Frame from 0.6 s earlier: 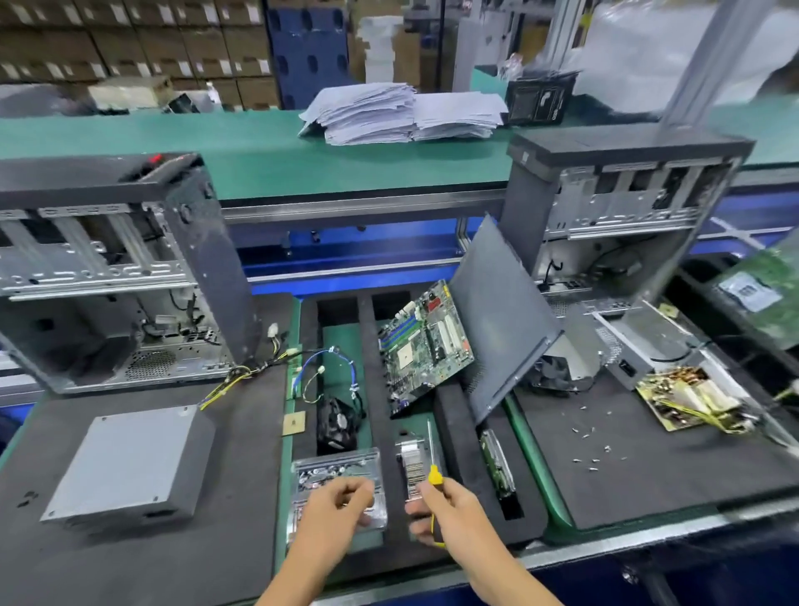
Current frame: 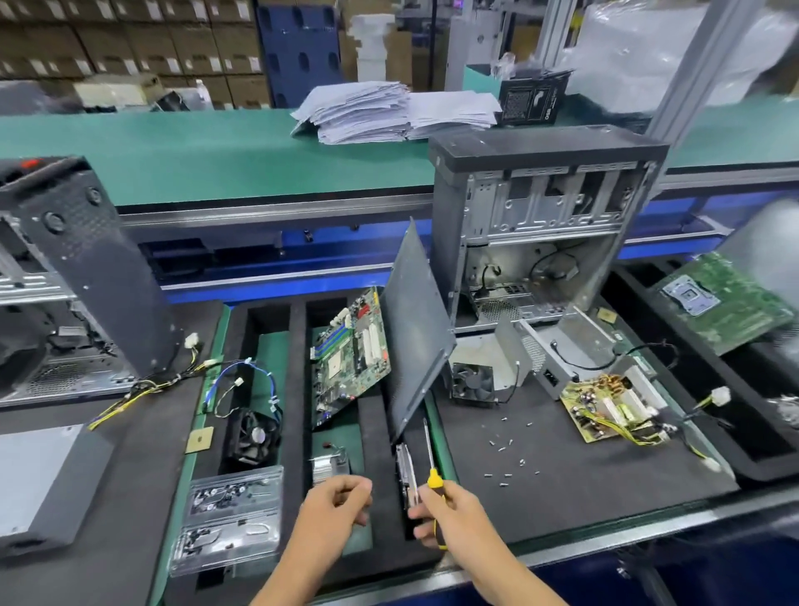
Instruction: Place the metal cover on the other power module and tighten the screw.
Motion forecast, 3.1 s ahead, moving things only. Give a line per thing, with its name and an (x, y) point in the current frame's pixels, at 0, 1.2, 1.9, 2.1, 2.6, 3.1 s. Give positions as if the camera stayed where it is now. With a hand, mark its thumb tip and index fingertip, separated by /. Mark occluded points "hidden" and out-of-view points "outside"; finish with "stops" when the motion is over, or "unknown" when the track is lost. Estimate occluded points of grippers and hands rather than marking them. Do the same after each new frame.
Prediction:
yellow-handled screwdriver: (434, 480) (415, 503) (388, 517) (372, 520) (325, 511) (317, 480)
left hand: (367, 487)/(370, 496) (350, 501)/(354, 510) (326, 516)/(331, 522) (318, 520)/(323, 528) (311, 519)/(320, 532) (313, 541)/(307, 508)
right hand: (420, 489)/(415, 500) (399, 510)/(396, 518) (371, 531)/(370, 535) (361, 555)/(356, 542) (309, 555)/(314, 519) (318, 563)/(327, 511)

